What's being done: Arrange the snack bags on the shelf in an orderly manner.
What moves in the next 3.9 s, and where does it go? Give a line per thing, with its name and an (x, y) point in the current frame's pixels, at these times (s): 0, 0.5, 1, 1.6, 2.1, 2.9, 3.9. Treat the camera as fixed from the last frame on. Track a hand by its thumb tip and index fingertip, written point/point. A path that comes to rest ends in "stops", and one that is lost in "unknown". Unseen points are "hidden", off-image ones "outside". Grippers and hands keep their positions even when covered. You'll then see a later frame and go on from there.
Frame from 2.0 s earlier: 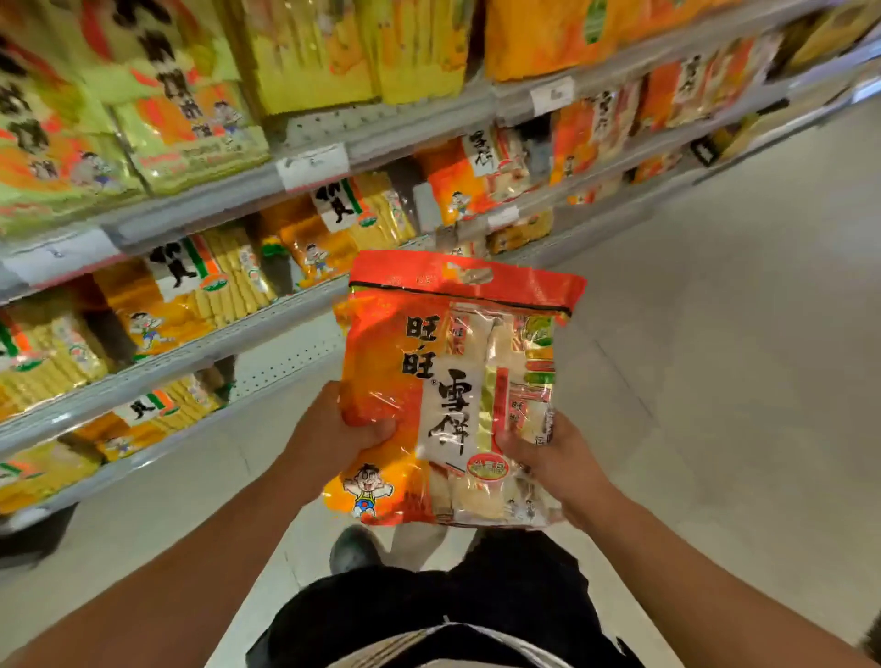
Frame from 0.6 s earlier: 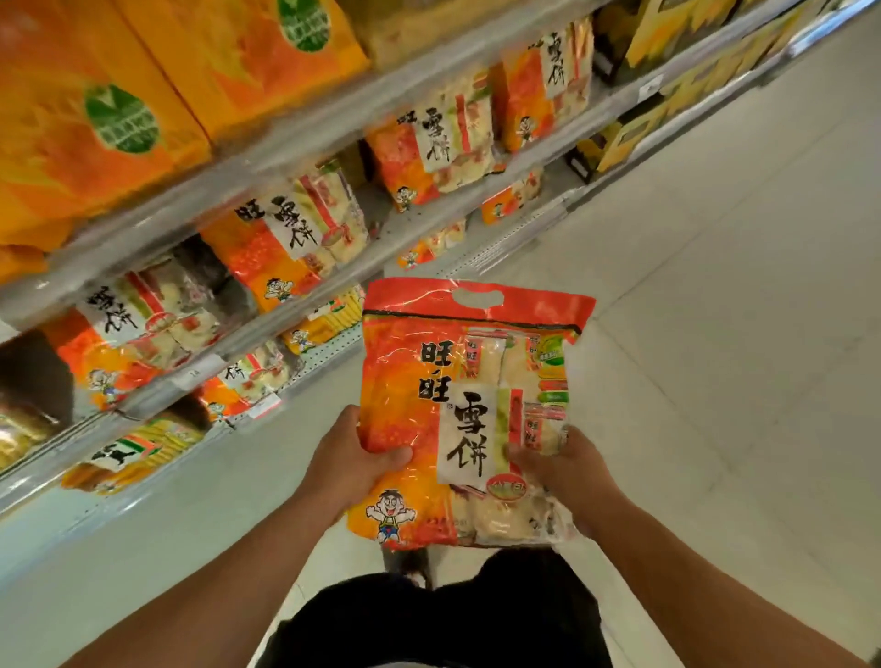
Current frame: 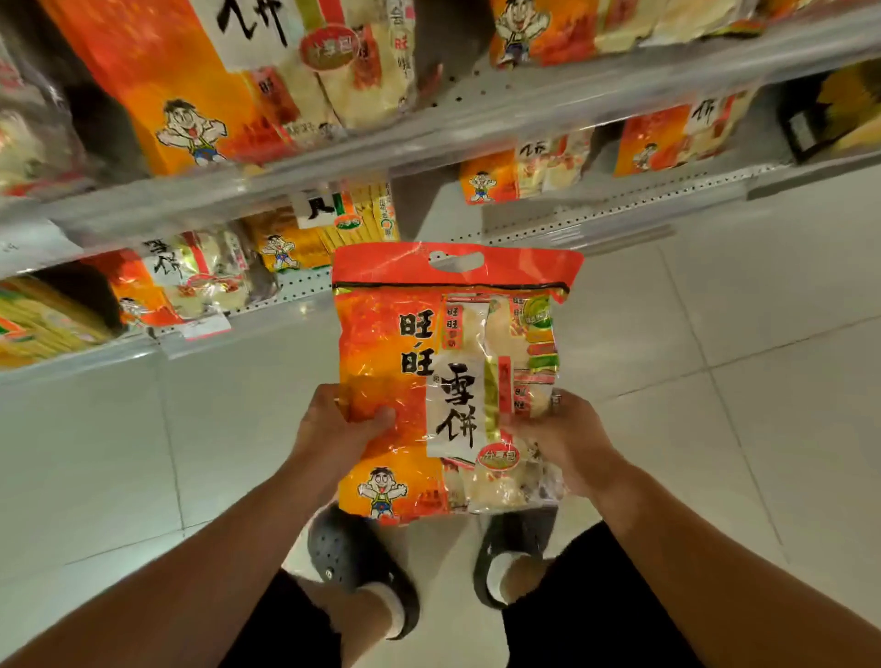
red-orange snow rice cracker bag: (452, 381) (472, 277) (468, 278) (469, 268) (403, 187) (345, 174) (156, 280)
yellow senbei rice cracker bag: (325, 220) (312, 203) (324, 199) (321, 232) (297, 363) (297, 377) (102, 516)
left hand: (394, 402)/(356, 391) (305, 225)/(253, 224) (312, 221)/(261, 228) (319, 265)/(286, 253) (300, 418)/(279, 402) (304, 425)/(282, 417) (67, 631)/(67, 615)
right hand: (493, 425)/(505, 405) (499, 315)/(503, 294) (497, 312)/(499, 290) (504, 302)/(508, 276) (434, 205)/(444, 182) (367, 206)/(380, 205) (158, 469)/(167, 448)

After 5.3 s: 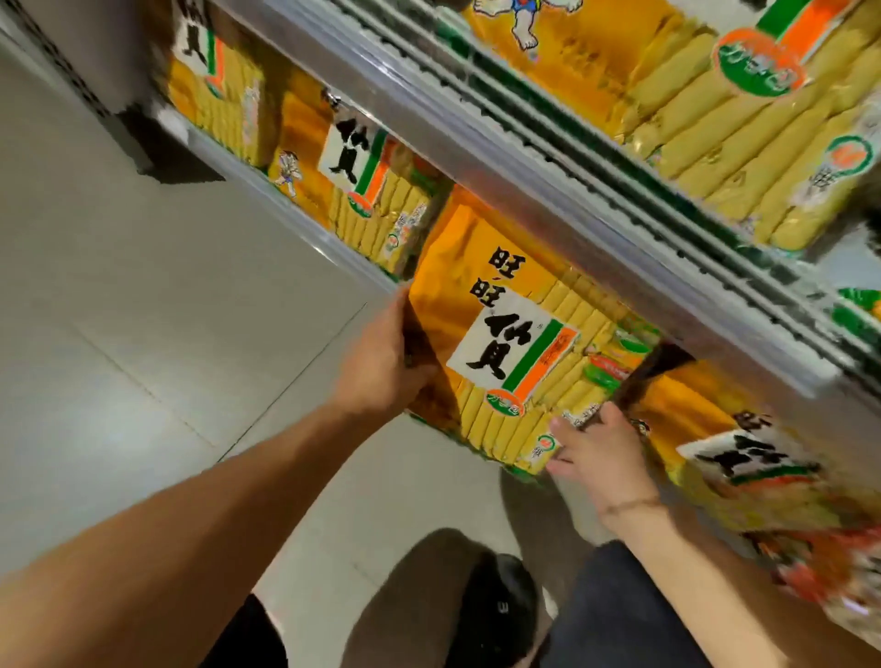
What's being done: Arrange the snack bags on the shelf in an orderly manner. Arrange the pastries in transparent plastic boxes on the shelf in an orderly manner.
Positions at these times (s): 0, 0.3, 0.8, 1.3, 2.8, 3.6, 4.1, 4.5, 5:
yellow senbei rice cracker bag: (512, 344) (544, 290) (534, 292) (530, 297) hidden hidden hidden hidden hidden
left hand: (443, 367)/(427, 289) (480, 296)/(468, 219) (467, 289)/(464, 233) (445, 305)/(431, 283) unknown
right hand: (549, 421)/(568, 410) (578, 340)/(598, 346) (573, 355)/(585, 351) (578, 379)/(614, 374) unknown

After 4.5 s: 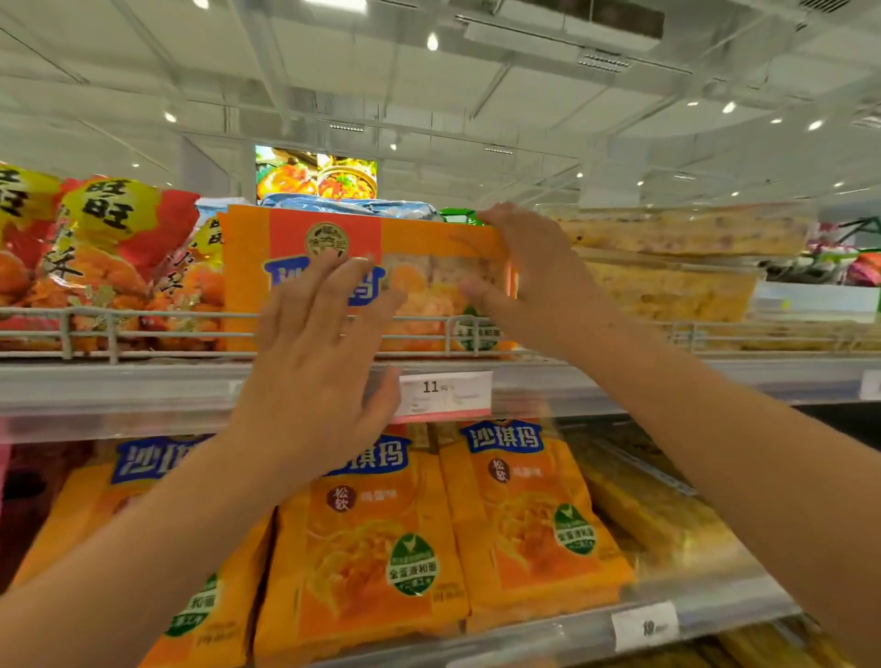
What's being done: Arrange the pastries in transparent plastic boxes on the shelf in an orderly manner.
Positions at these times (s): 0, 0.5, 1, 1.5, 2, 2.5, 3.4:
clear box of cranberry sachima: (798, 335) (798, 335) (798, 335) (798, 335) (798, 335) (810, 332) (812, 307)
left hand: (391, 368)/(390, 292) (575, 395)/(583, 340) (712, 399)/(722, 340) (779, 386)/(767, 322) (844, 371)/(805, 330) stops
right hand: (461, 278)/(477, 211) (688, 377)/(688, 329) (868, 373)/(868, 327) (853, 352)/(845, 319) outside/(858, 310) (800, 309)/(763, 299) (804, 322)/(768, 267)

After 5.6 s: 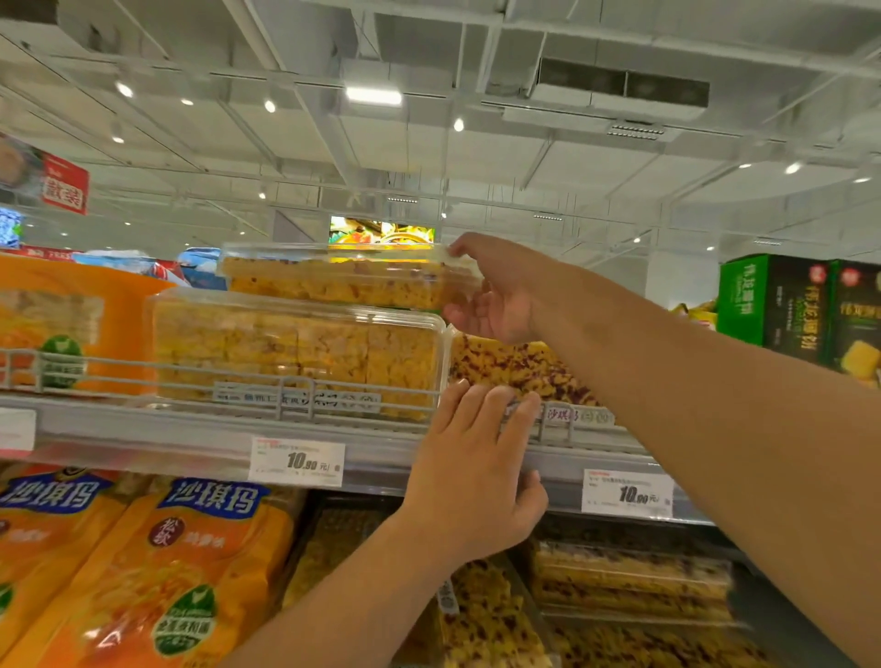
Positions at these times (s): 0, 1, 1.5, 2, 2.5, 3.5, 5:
clear box of cranberry sachima: (347, 280) (595, 320) (593, 345) (578, 376) (575, 384) stops
clear box of cranberry sachima: (489, 613) (489, 613) (489, 613) (489, 613) (489, 613) (489, 613) (667, 618)
left hand: (535, 474)/(531, 402) (482, 336)/(439, 320) (480, 344)/(465, 262) (465, 369)/(453, 294) (462, 377)/(467, 307) (498, 495)/(497, 431) (593, 634)/(542, 545)
right hand: (440, 258)/(443, 281) (777, 318)/(764, 253) (743, 363)/(738, 298) (719, 390)/(706, 334) (696, 410)/(700, 327) (602, 541)/(606, 453) (806, 605)/(777, 569)

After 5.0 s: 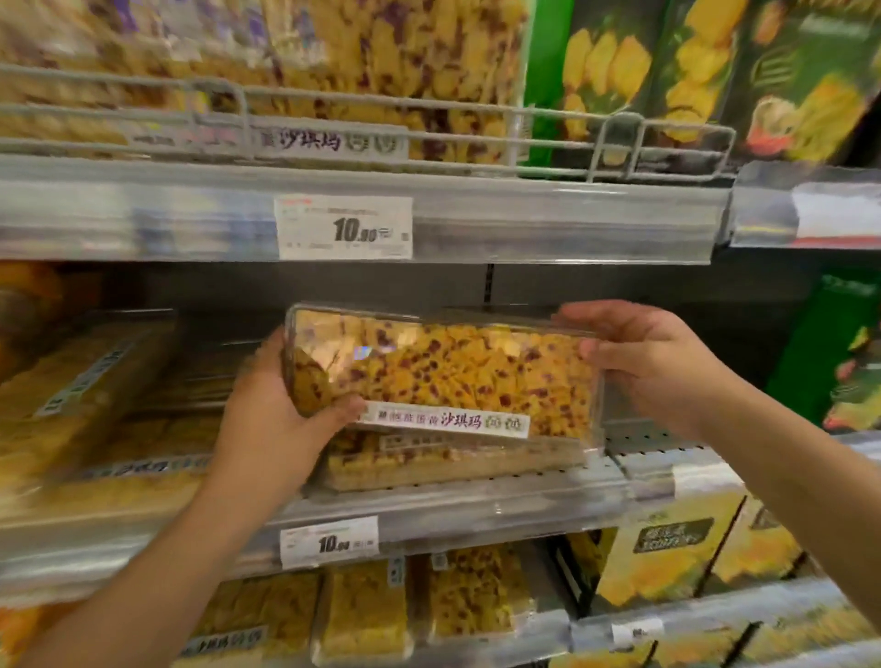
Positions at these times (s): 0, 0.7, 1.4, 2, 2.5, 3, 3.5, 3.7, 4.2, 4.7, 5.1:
clear box of cranberry sachima: (443, 379) (459, 378) (463, 388) (464, 386) (449, 393) stops
clear box of almond sachima: (76, 393) (76, 393) (76, 393) (76, 393) (76, 393) (76, 393) (80, 407) (48, 413) (126, 358) (176, 372) (156, 385)
left hand: (364, 404)/(310, 325) (379, 431)/(296, 336) (362, 438)/(314, 366) (371, 445)/(315, 363) (358, 459)/(281, 395) (48, 605)/(64, 606) outside outside outside outside outside
right hand: (583, 346)/(563, 315) (578, 399)/(584, 338) (581, 414)/(581, 374) (577, 421)/(577, 379) (597, 448)/(625, 402) (148, 566)/(147, 493) outside outside (130, 358)/(139, 249) (171, 368)/(167, 307) (152, 387)/(160, 316)

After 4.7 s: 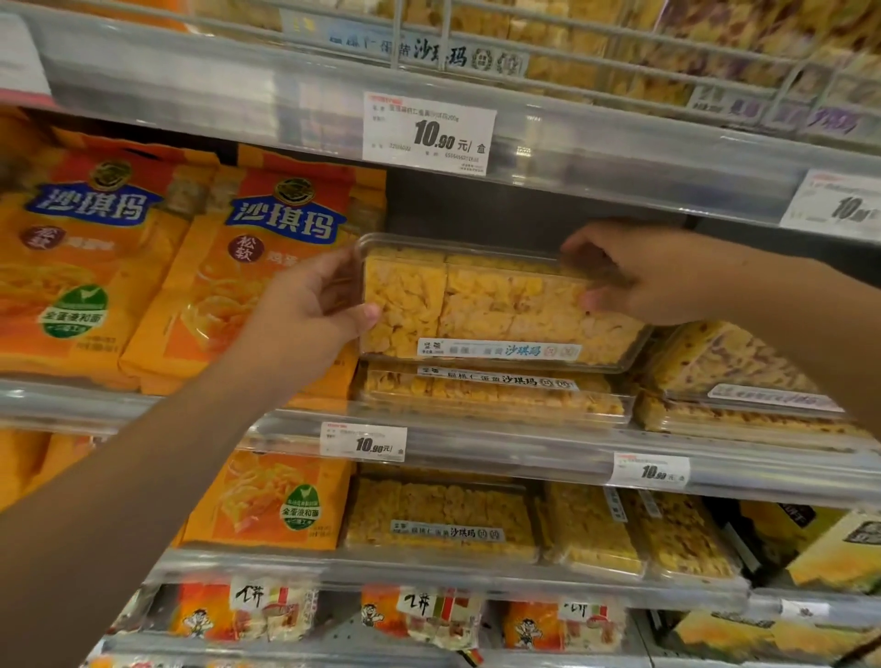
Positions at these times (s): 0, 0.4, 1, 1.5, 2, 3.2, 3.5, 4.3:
clear box of almond sachima: (502, 306) (492, 314) (497, 318) (499, 317) (507, 337) stops
clear box of almond sachima: (589, 528) (589, 528) (589, 528) (589, 528) (589, 528) (587, 525) (516, 530) (443, 493)
left hand: (374, 311)/(383, 252) (370, 315)/(375, 249) (383, 343)/(373, 258) (382, 353)/(368, 257) (452, 516)/(462, 506) (584, 541)/(532, 533) (467, 546)/(455, 515) (357, 490)/(360, 451)
right hand: (574, 303)/(557, 250) (566, 316)/(552, 257) (579, 332)/(559, 253) (575, 342)/(563, 248) (582, 467)/(551, 385) (606, 555)/(592, 581) (565, 554)/(575, 546) (528, 514)/(538, 470)

